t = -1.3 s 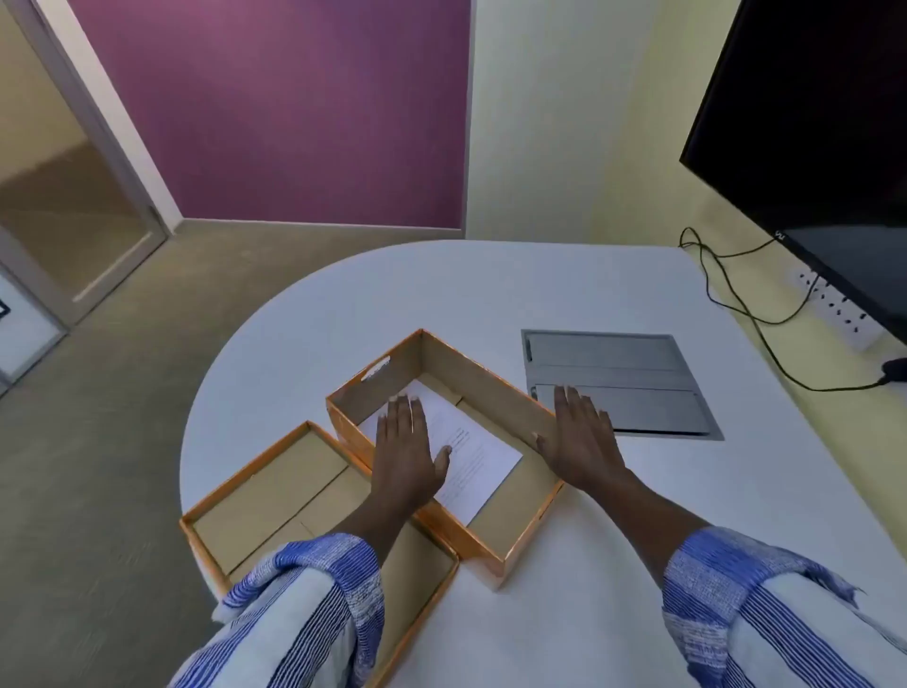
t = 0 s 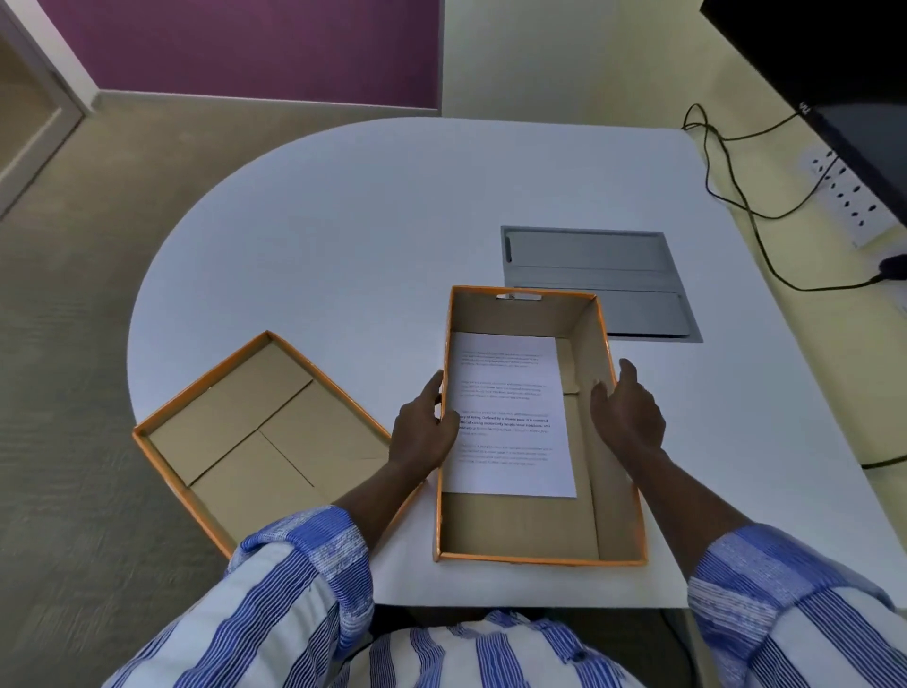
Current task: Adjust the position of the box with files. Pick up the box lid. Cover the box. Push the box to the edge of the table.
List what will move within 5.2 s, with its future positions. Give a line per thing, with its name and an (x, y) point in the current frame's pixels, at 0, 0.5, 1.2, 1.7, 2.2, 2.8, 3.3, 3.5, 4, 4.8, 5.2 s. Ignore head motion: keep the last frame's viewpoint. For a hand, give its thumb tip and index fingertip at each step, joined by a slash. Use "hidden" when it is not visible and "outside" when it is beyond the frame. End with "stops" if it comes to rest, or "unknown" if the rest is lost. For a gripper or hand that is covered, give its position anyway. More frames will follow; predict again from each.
orange cardboard box: (531, 426) (532, 447) stops
orange box lid: (272, 447) (272, 447) (262, 471) (245, 430) (226, 347) (428, 372) (552, 435) (552, 446) (558, 455) (561, 467) (563, 462)
left hand: (449, 407)/(441, 367) (404, 396)/(388, 387) (210, 503)/(178, 495) (158, 382)/(199, 408) (243, 362)/(272, 394) (367, 337)/(374, 358) (499, 382)/(456, 383) (504, 405)/(449, 392) (488, 499)/(437, 483) (510, 570)/(437, 495) (518, 559)/(419, 474)
right hand: (600, 387)/(626, 366) (551, 368)/(588, 330) (338, 466)/(354, 414) (236, 438)/(263, 426) (254, 320)/(274, 334) (521, 324)/(518, 324) (617, 399)/(620, 419) (605, 413)/(616, 417) (618, 511)/(629, 501) (600, 576)/(611, 507) (597, 552)/(611, 482)

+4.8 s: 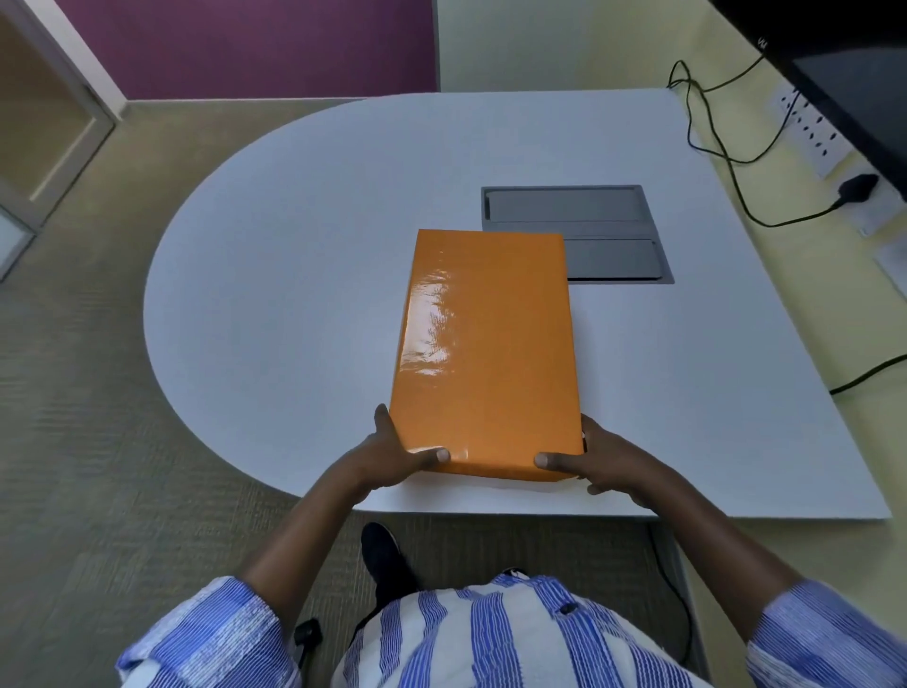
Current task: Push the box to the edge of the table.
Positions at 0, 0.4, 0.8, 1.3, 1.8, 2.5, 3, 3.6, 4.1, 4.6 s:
orange cardboard box: (489, 366) (489, 366) (489, 366) (489, 366) (492, 364) (554, 347) (704, 358) (730, 365) (793, 358) (797, 350)
orange box lid: (489, 352) (490, 352) (490, 358) (491, 359) (494, 357) (560, 339) (717, 350) (746, 356) (816, 349) (822, 341)
left hand: (455, 454)/(400, 405) (458, 440)/(387, 390) (472, 297)/(429, 255) (474, 271)/(436, 234) (415, 274)/(431, 293) (484, 276)/(507, 293) (643, 284)/(638, 307) (647, 296)/(663, 319) (712, 299)/(701, 325) (695, 306)/(674, 315)
right hand: (535, 457)/(558, 413) (533, 439)/(561, 392) (501, 299)/(545, 254) (489, 275)/(530, 239) (545, 288)/(566, 299) (614, 271)/(618, 296) (773, 285)/(764, 313) (693, 329)/(723, 294) (764, 325)/(789, 290) (737, 310)/(771, 280)

